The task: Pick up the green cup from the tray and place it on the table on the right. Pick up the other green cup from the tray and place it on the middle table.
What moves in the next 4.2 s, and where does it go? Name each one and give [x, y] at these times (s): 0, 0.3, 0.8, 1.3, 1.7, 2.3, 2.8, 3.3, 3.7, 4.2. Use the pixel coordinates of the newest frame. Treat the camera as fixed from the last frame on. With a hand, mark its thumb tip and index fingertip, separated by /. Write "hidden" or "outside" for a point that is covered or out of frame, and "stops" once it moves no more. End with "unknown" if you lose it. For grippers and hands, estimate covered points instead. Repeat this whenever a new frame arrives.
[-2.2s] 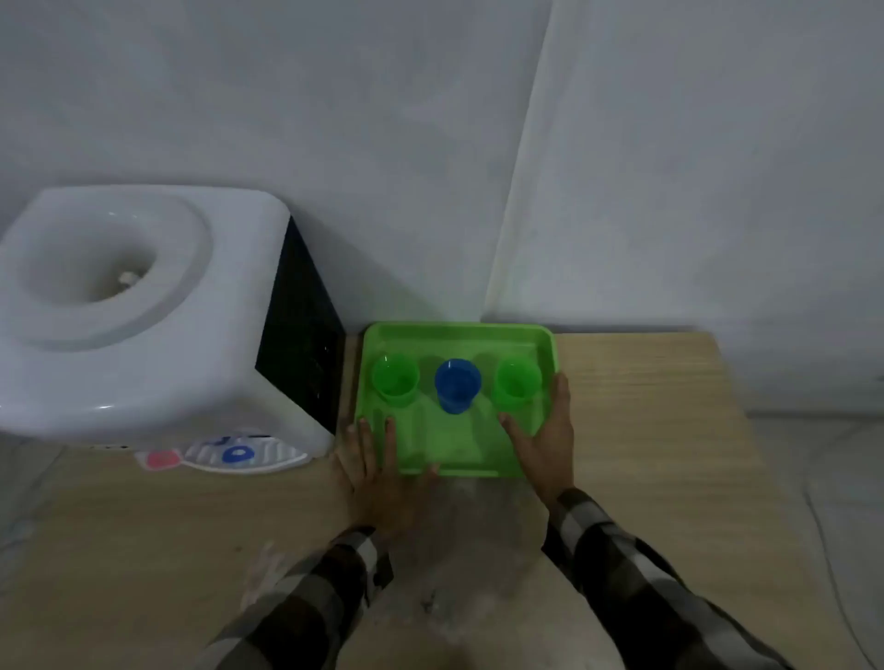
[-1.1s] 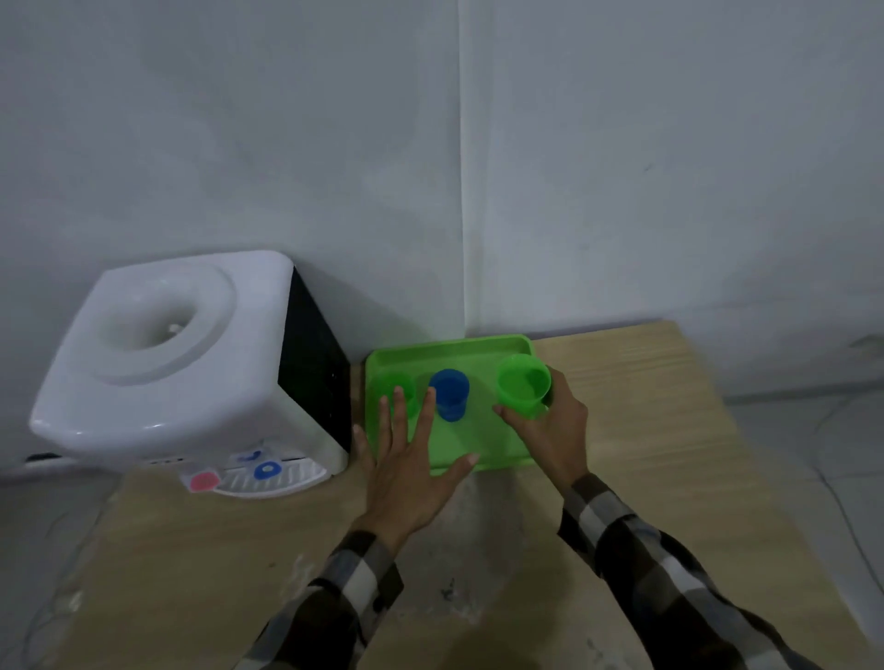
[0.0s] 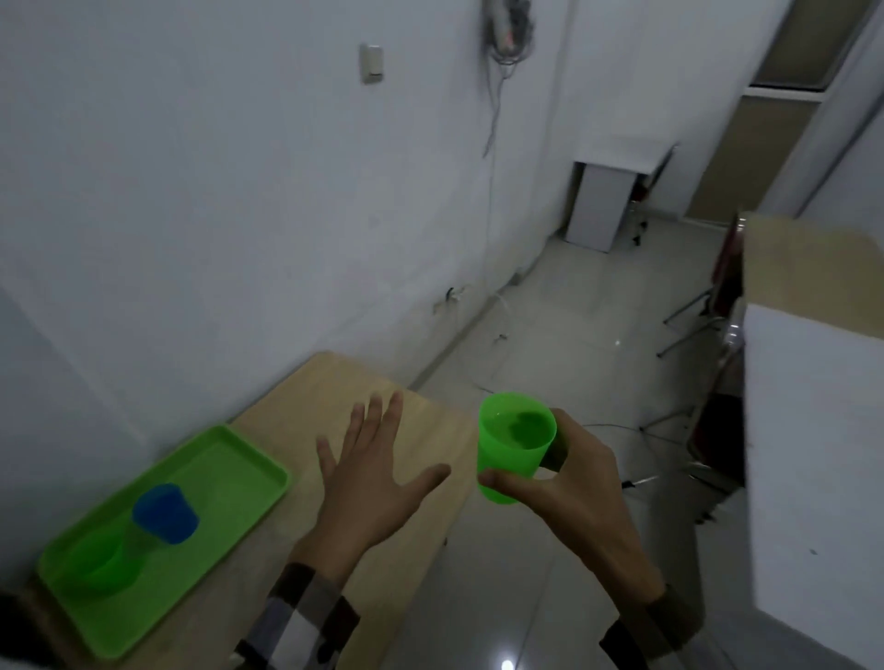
green plastic cup: [514, 442] [669, 427] [820, 411] [801, 342] [799, 319] [837, 334] [854, 369] [852, 379] stops
left hand: [444, 456]/[392, 383] [579, 432]/[531, 363] [702, 403]/[668, 348] [714, 315]/[700, 282] [708, 298]/[694, 275] [757, 297]/[737, 284] [768, 325]/[752, 309] [760, 331]/[750, 313] [759, 333]/[751, 311] [765, 333]/[757, 309]
right hand: [481, 480]/[509, 417] [634, 462]/[660, 406] [785, 434]/[819, 397] [762, 352]/[802, 334] [766, 324]/[805, 314] [808, 333]/[843, 332] [828, 365]/[863, 367] [828, 371]/[863, 378] [824, 378]/[860, 395] [792, 333]/[797, 344]

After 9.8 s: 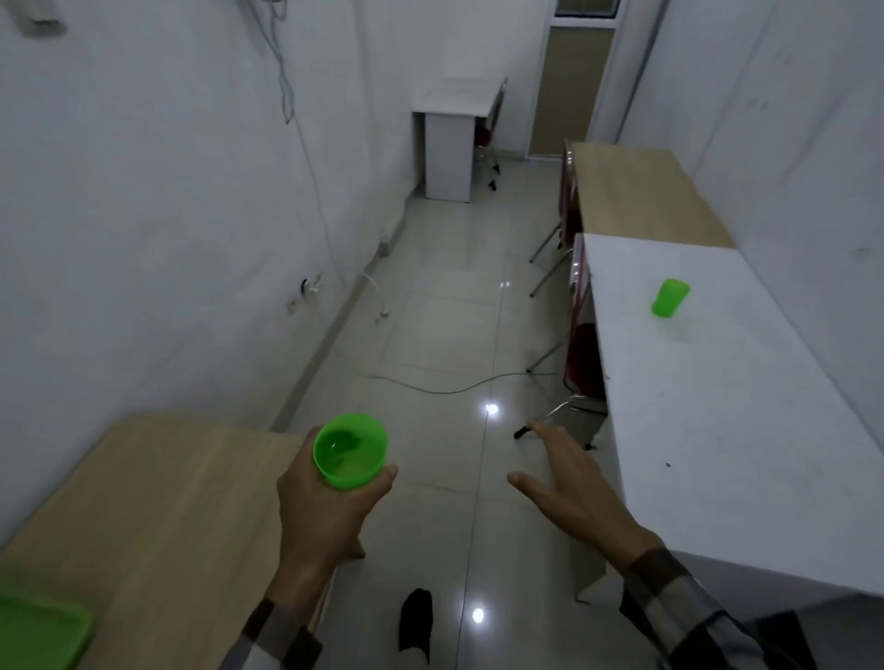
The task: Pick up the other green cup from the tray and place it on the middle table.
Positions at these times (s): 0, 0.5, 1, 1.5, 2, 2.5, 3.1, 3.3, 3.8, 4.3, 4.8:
green plastic cup: [349, 452] [411, 291] [459, 200] [491, 154] [507, 127] [537, 121] [569, 132] [586, 140] [613, 167] [621, 168] [622, 169]
left hand: [399, 474]/[362, 443] [436, 311]/[419, 283] [479, 213]/[467, 192] [507, 163]/[498, 147] [518, 132]/[513, 121] [548, 124]/[543, 114] [583, 135]/[577, 125] [598, 140]/[593, 133] [624, 165]/[615, 162] [632, 166]/[623, 163] [623, 154]/[610, 151]
right hand: [511, 471]/[530, 417] [535, 321]/[554, 294] [563, 235]/[580, 219] [568, 186]/[582, 183] [564, 147]/[575, 147] [583, 161]/[596, 160] [614, 183]/[628, 184] stops

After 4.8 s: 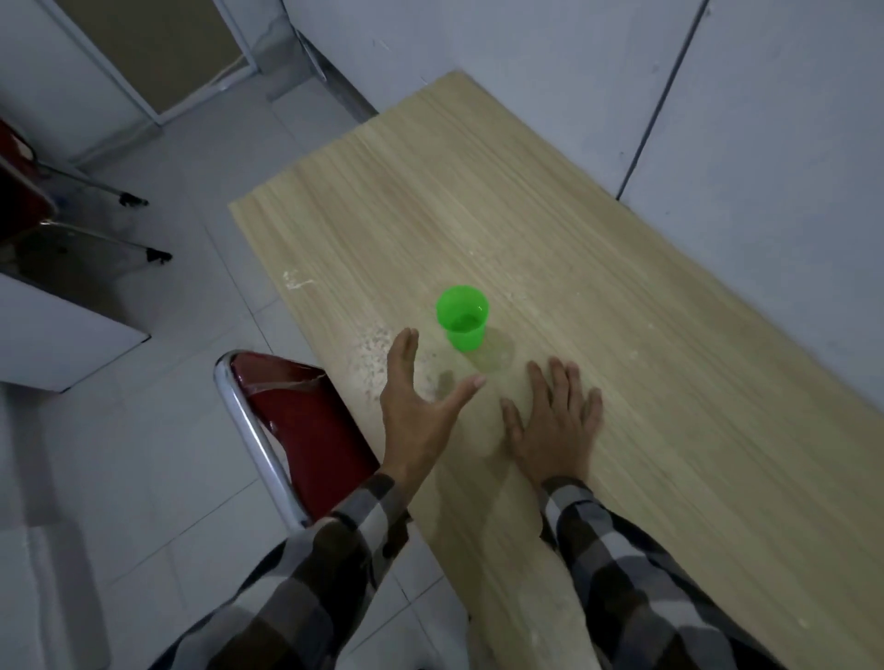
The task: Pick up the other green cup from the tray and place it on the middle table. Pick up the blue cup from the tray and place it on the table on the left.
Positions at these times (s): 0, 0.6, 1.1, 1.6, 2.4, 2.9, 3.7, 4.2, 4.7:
left hand: [485, 378]/[408, 332] outside unknown
right hand: [510, 400]/[538, 368] [453, 641]/[479, 589] outside unknown

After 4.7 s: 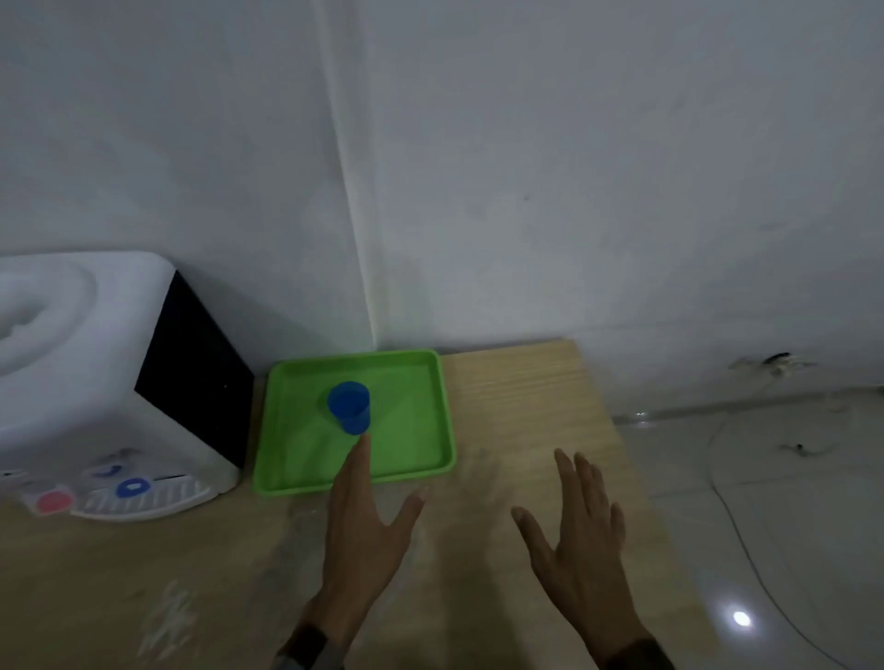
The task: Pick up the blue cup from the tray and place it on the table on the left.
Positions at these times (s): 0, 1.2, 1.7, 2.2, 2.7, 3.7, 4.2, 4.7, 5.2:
blue plastic cup: [349, 407] [357, 398] [413, 410] [710, 561] outside outside outside outside outside
left hand: [422, 494]/[364, 436] [379, 413]/[355, 384] [440, 436]/[414, 397] [739, 625]/[735, 548] outside outside outside outside outside
right hand: [519, 505]/[559, 453] [413, 450]/[427, 413] [486, 445]/[504, 400] [781, 615]/[845, 546] outside outside outside outside outside

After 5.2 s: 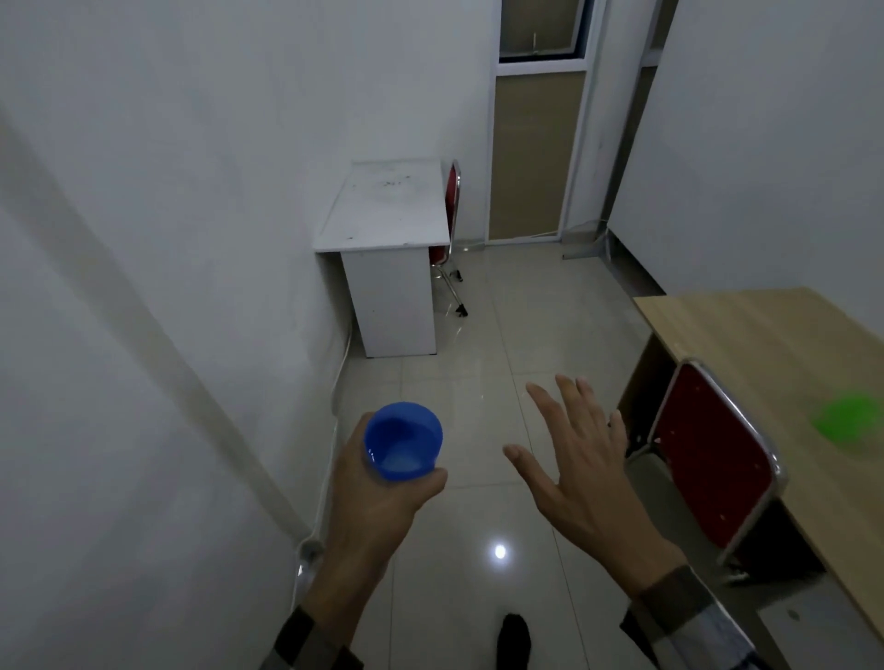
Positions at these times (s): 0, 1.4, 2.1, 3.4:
blue plastic cup: [403, 442] [432, 185] [452, 157] [417, 179]
left hand: [445, 475]/[415, 423] [449, 193]/[435, 177] [468, 161]/[450, 151] [426, 176]/[412, 179]
right hand: [516, 446]/[532, 385] [477, 178]/[483, 171] [484, 151]/[483, 145] [438, 172]/[433, 170]

